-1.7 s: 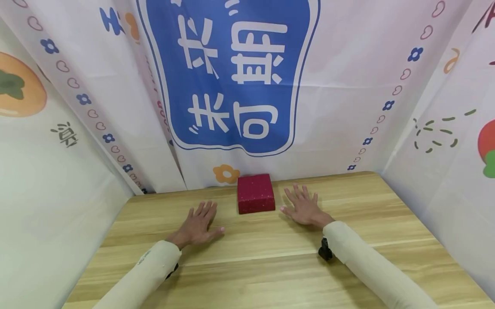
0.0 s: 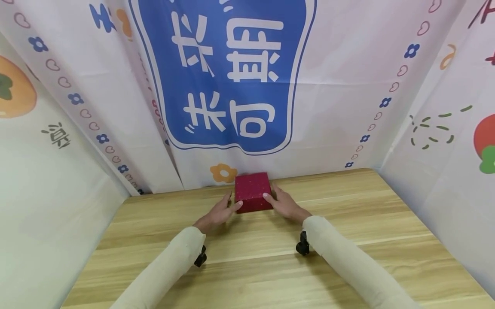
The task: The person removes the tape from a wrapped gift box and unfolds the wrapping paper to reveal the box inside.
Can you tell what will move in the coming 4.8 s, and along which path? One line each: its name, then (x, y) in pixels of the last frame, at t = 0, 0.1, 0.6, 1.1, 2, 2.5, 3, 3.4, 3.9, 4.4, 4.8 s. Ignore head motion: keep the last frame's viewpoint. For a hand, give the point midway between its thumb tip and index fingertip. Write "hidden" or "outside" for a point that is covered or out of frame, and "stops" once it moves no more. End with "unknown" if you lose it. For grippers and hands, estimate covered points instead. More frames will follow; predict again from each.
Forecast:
red wrapped gift box: (254, 192) (253, 192) (254, 193) (254, 199) (256, 209) stops
left hand: (230, 196) (231, 195) (237, 194) (235, 200) (236, 212) (232, 205) (234, 201) (234, 200) (232, 199) (231, 201) (226, 189)
right hand: (262, 187) (261, 186) (260, 186) (261, 192) (264, 203) (263, 198) (262, 194) (262, 195) (261, 192) (261, 194) (261, 196)

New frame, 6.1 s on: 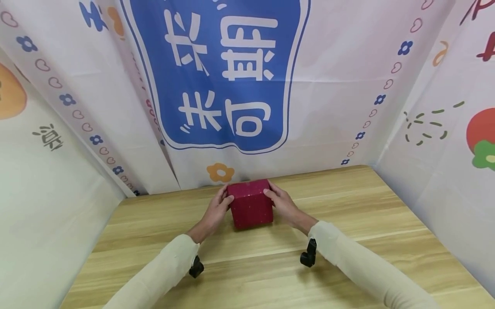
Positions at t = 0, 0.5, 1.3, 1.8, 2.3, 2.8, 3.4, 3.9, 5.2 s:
red wrapped gift box: (251, 204) (250, 204) (251, 204) (251, 207) (252, 207) (253, 211) stops
left hand: (224, 188) (226, 193) (228, 198) (229, 203) (224, 198) (227, 201) (228, 206) (232, 208) (243, 209)
right hand: (260, 184) (260, 188) (259, 192) (261, 199) (260, 193) (262, 196) (261, 203) (259, 206) (259, 207)

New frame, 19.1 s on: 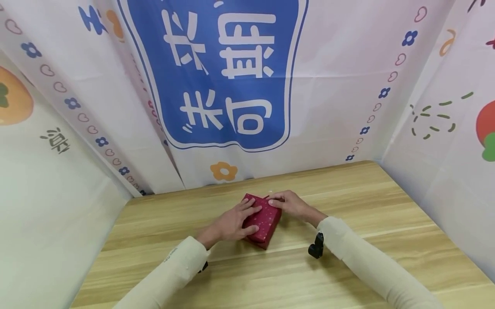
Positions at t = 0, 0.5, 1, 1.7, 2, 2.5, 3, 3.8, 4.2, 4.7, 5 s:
right hand: (260, 200) (262, 200) (264, 198) (262, 200) (263, 203) (266, 211) stops

